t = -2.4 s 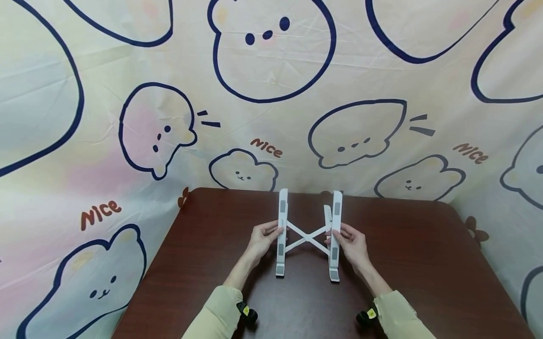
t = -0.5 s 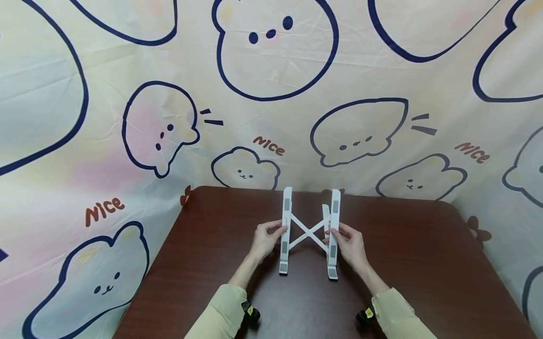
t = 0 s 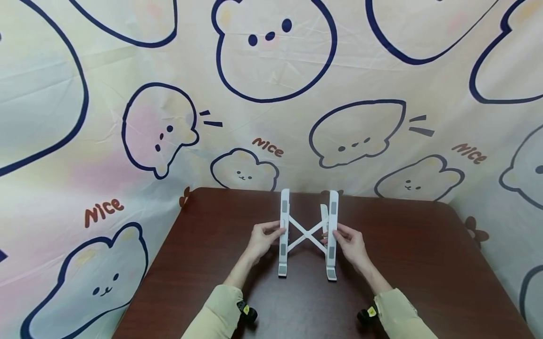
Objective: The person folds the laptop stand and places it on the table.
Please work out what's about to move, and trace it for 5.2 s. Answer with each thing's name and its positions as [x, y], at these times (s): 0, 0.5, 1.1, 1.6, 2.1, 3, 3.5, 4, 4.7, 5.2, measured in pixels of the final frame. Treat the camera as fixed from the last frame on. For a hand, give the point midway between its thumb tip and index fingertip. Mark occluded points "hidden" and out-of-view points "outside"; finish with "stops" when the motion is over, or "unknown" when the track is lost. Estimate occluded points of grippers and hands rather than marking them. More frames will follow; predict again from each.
left hand: [280, 227] [281, 226] [282, 228] [284, 227] [287, 225] [297, 227] [301, 229] [305, 230] stops

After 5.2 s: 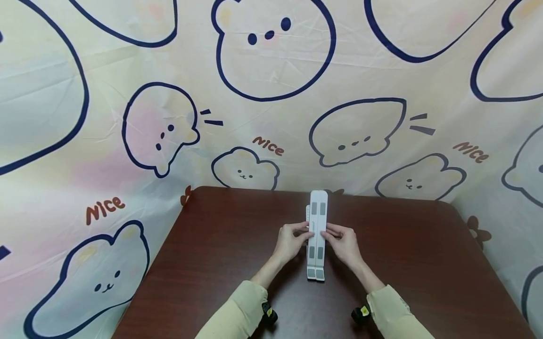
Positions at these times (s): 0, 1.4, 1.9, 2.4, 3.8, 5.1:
left hand: [307, 229] [305, 260] [306, 256] [305, 254] [299, 244] [288, 238]
right hand: [317, 229] [319, 197] [320, 197] [323, 198] [332, 203] [332, 206]

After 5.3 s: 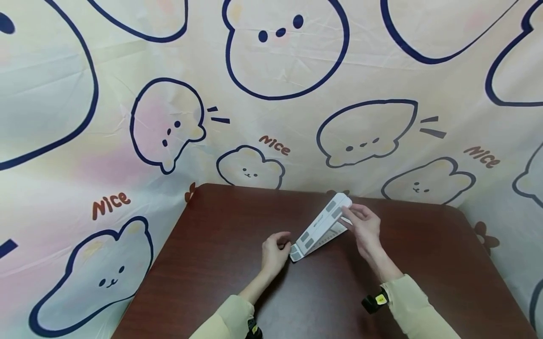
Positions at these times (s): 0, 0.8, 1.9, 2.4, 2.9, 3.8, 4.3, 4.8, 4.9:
left hand: [284, 238] [284, 248] [282, 240] [281, 238] [280, 234] [279, 231] [279, 227] stops

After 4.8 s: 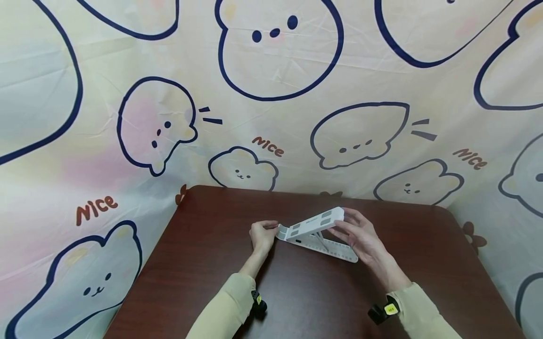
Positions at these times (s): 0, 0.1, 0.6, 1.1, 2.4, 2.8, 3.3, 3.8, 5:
left hand: [274, 225] [274, 224] [274, 222] [274, 220] [281, 239] [282, 242] [281, 242] [285, 244] [291, 240]
right hand: [333, 215] [332, 216] [330, 218] [328, 221] [338, 256] [337, 263] [334, 266] [331, 271] [323, 275]

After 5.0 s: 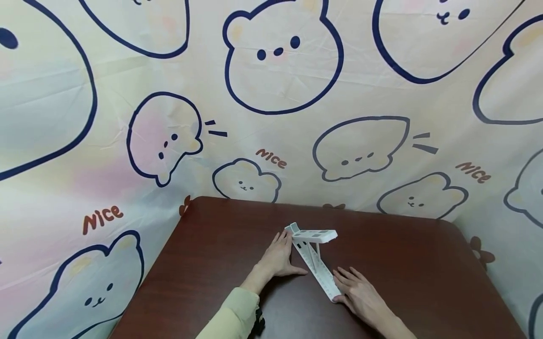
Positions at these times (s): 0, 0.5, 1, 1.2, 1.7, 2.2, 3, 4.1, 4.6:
right hand: [326, 288] [322, 291] [322, 288] [323, 284] [316, 290] [314, 291] [311, 294] [312, 284] [312, 282]

